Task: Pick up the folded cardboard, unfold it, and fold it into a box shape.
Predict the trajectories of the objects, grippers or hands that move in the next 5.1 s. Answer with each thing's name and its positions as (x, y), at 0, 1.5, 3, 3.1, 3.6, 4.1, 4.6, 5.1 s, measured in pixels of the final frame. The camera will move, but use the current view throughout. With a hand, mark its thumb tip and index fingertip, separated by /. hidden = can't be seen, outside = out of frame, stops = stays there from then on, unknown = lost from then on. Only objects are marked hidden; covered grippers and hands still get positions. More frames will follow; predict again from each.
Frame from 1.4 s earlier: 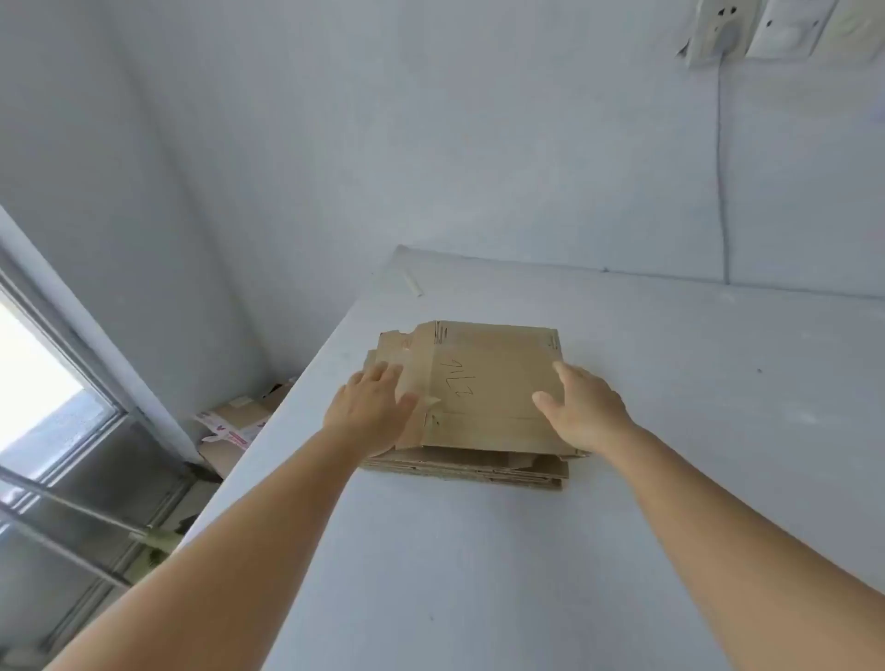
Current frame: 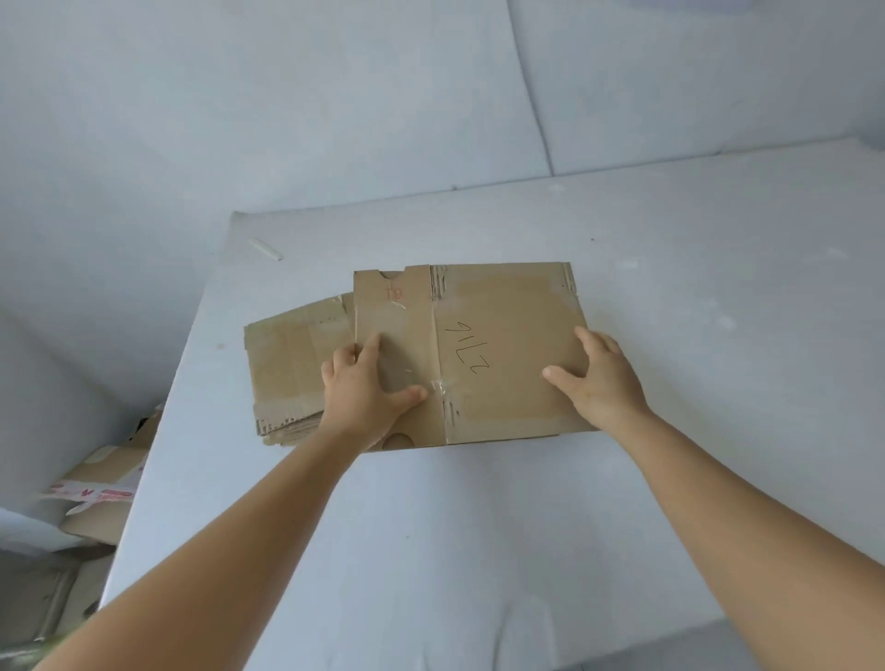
brown cardboard box: (467, 354) outside outside outside outside outside outside outside
left hand: (425, 383)/(374, 329) outside/(876, 285) outside outside outside outside outside outside
right hand: (547, 364)/(580, 323) outside outside outside outside outside outside outside

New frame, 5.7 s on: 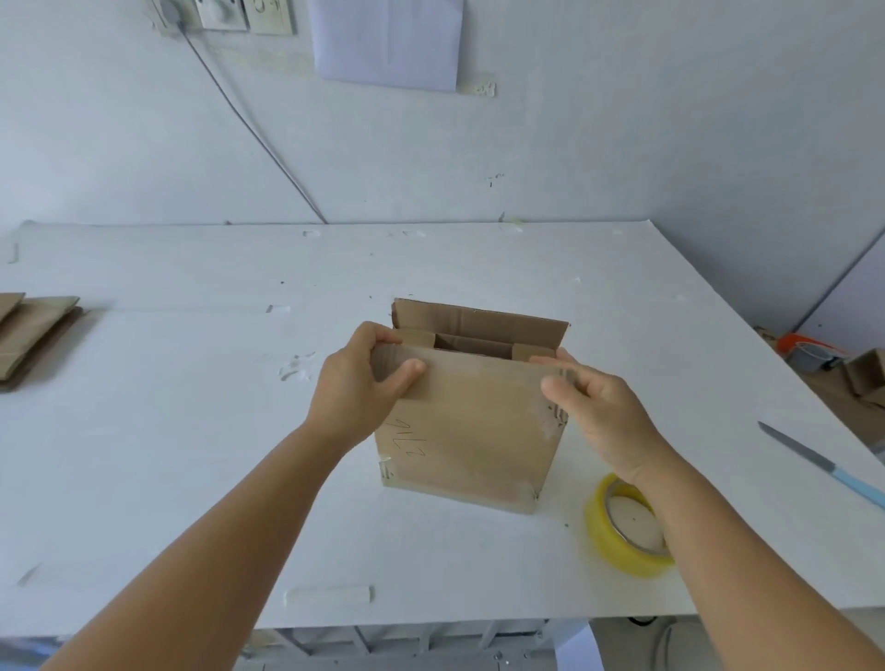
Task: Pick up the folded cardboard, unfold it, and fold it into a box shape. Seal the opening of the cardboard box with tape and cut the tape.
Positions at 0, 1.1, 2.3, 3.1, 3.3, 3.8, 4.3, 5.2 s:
brown cardboard box: (470, 408) (473, 425) (465, 419) (467, 425) stops
yellow tape roll: (632, 524) (632, 524) (647, 529) (596, 355) (543, 366) (499, 368) (477, 374) (470, 346)
left hand: (415, 359)/(396, 340) (453, 388)/(440, 367) (510, 405)/(505, 358) (507, 408)/(486, 350) (478, 374)/(455, 315) (454, 346)/(459, 339) (428, 352)/(436, 354) (412, 361)/(406, 340)
right hand: (538, 372)/(522, 371) (523, 370)/(524, 347) (601, 532)/(609, 470) (612, 366)/(584, 311) (569, 377)/(532, 330) (536, 384)/(493, 347) (483, 357)/(483, 348) (511, 325)/(515, 277)

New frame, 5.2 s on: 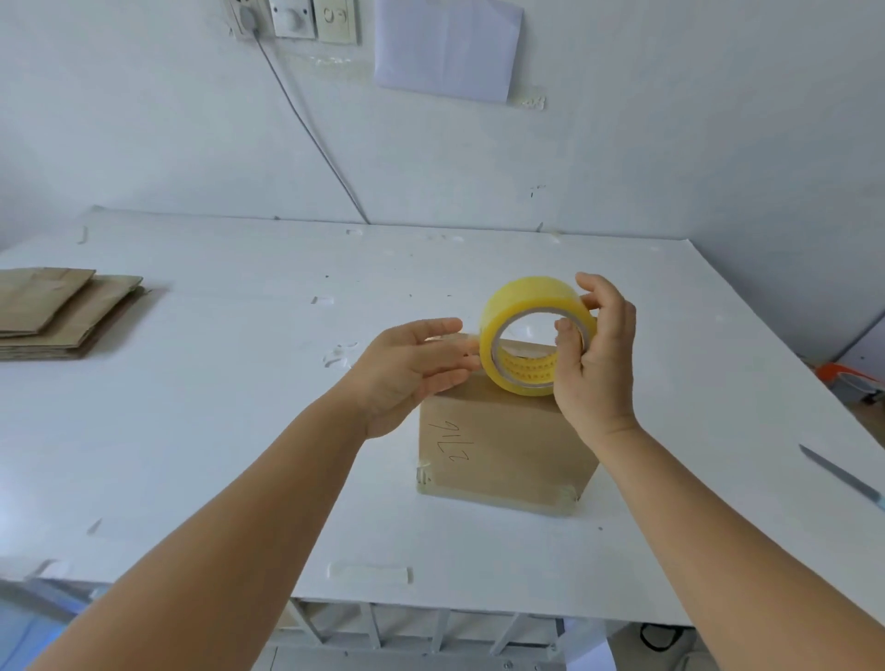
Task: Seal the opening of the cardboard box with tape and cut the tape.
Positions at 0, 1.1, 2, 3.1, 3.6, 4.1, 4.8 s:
yellow tape roll: (538, 336) (525, 338) (503, 332) (530, 338) (531, 339) (531, 338) (541, 331)
left hand: (475, 349)/(466, 330) (404, 325)/(430, 342) (404, 341)/(410, 344) (412, 333)/(424, 359) (443, 355)/(422, 350) (454, 323)/(442, 362) (443, 353)/(452, 355)
right hand: (568, 323)/(576, 278) (526, 349)/(544, 341) (520, 343)/(529, 301) (545, 325)/(554, 320) (547, 327)/(556, 322) (551, 325)/(557, 320) (565, 316)/(563, 316)

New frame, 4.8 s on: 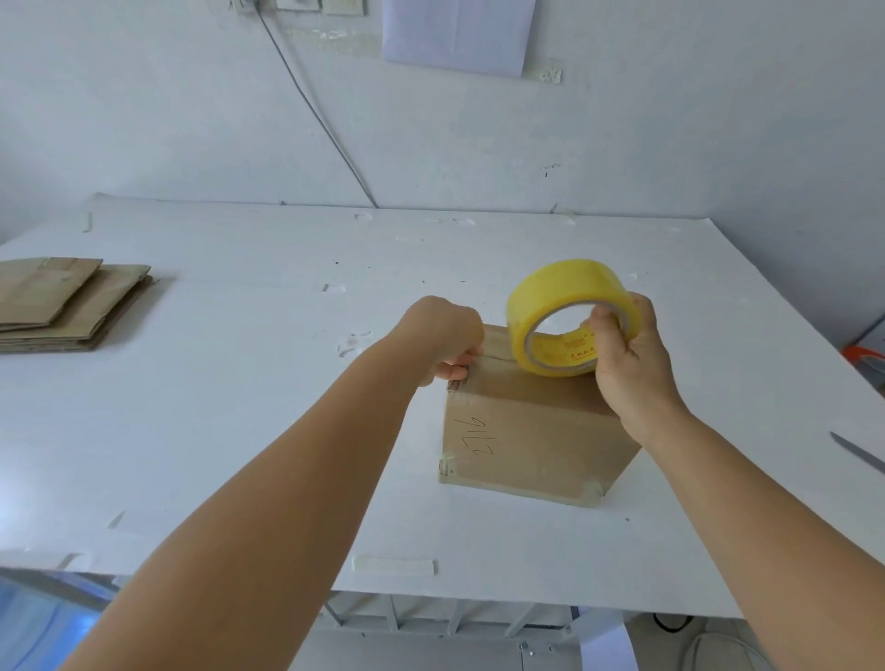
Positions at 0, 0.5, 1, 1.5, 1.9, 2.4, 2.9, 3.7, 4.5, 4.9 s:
brown cardboard box: (535, 418) (535, 418) (535, 418) (535, 418) (530, 415) (532, 416) (535, 408) (538, 410) (515, 405) (514, 403)
yellow tape roll: (571, 318) (557, 311) (532, 318) (535, 316) (533, 315) (535, 316) (679, 333) (710, 410) (695, 413) (706, 427)
left hand: (468, 342)/(477, 344) (415, 323)/(425, 321) (404, 351)/(419, 349) (434, 361)/(432, 360) (511, 385)/(472, 346) (525, 413)/(510, 314) (512, 411)/(501, 303) (517, 410)/(510, 315) (659, 444)/(653, 337) (660, 435)/(657, 340)
right hand: (597, 302)/(595, 302) (577, 306)/(582, 311) (548, 317)/(564, 307) (548, 316)/(561, 308) (547, 312)/(559, 312) (548, 317)/(559, 316) (654, 332)/(659, 287) (652, 372)/(651, 366) (645, 374)/(635, 368) (683, 387)/(675, 382)

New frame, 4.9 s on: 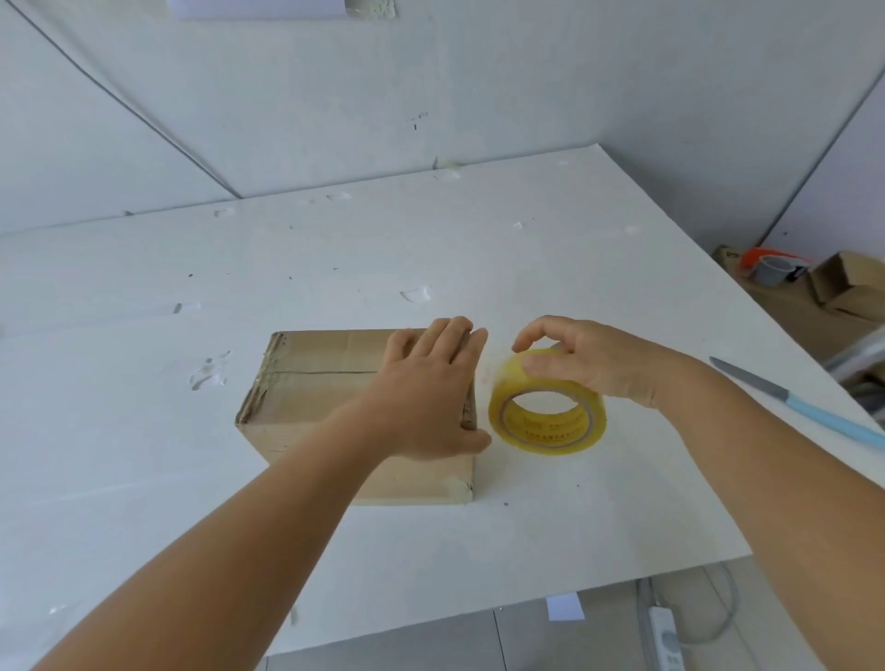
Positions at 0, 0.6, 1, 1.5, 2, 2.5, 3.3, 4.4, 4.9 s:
brown cardboard box: (364, 412) (364, 416) (365, 416) (456, 380) (498, 398) (504, 401) (489, 421) (418, 429) (422, 436)
yellow tape roll: (548, 404) (554, 418) (532, 416) (619, 388) (635, 397) (642, 402) (600, 406) (566, 364) (561, 367)
knife with light blue handle: (795, 401) (795, 401) (795, 401) (795, 401) (795, 401) (795, 401) (695, 407) (624, 329) (625, 335)
left hand: (498, 425)/(488, 317) (493, 366)/(493, 343) (486, 355)/(503, 361) (568, 319)/(597, 322) (634, 363)/(647, 354) (618, 360)/(640, 355) (588, 360)/(601, 353) (538, 345)/(543, 335) (540, 356)/(545, 350)
right hand: (518, 365)/(515, 359) (523, 374)/(520, 380) (531, 378)/(510, 376) (620, 343)/(594, 344) (639, 363)/(632, 357) (730, 398)/(746, 364) (684, 350)/(658, 378) (574, 336)/(566, 324) (574, 342)/(574, 336)

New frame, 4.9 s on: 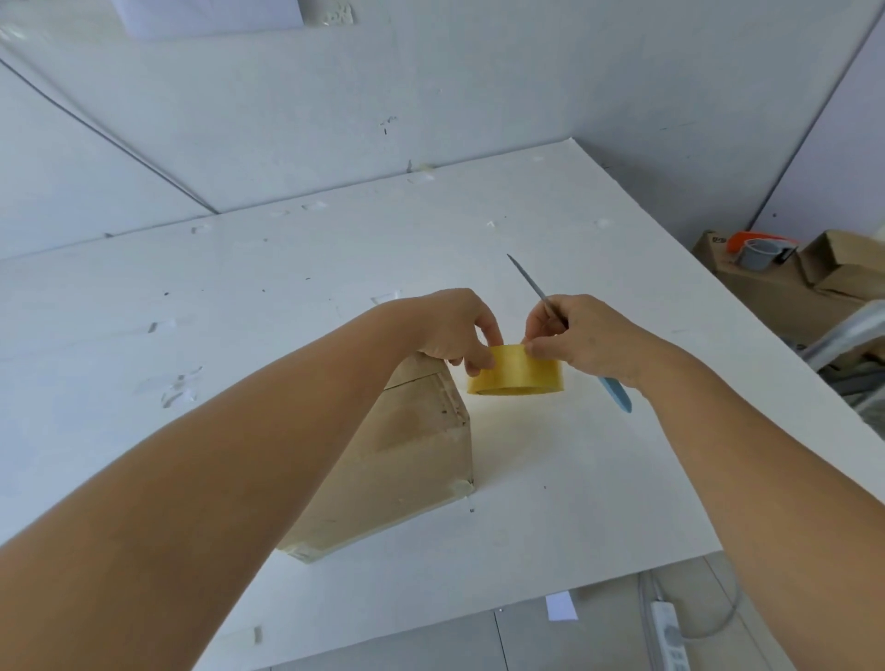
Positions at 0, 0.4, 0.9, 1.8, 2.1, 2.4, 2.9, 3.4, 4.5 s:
brown cardboard box: (376, 447) (371, 454) (373, 451) (370, 456) (371, 459) (365, 460) (370, 460) (367, 465) (357, 446)
yellow tape roll: (514, 369) (509, 336) (523, 329) (519, 326) (519, 328) (508, 334) (521, 315) (504, 335) (560, 387)
knife with light blue handle: (571, 335) (552, 386) (572, 408) (625, 455) (644, 472) stops
left hand: (493, 359)/(500, 353) (480, 334)/(490, 329) (489, 329)/(505, 319) (487, 326)/(500, 319) (491, 326)/(502, 316) (471, 346)/(495, 315) (494, 336)/(503, 307) (502, 332)/(487, 316) (464, 417)/(448, 325)
right hand: (526, 343)/(525, 337) (523, 354)/(541, 392) (503, 380)/(516, 393) (493, 363)/(498, 348) (480, 343)/(478, 337) (475, 342)/(475, 342) (495, 338)/(496, 332) (506, 332)/(509, 342) (458, 372)/(473, 387)

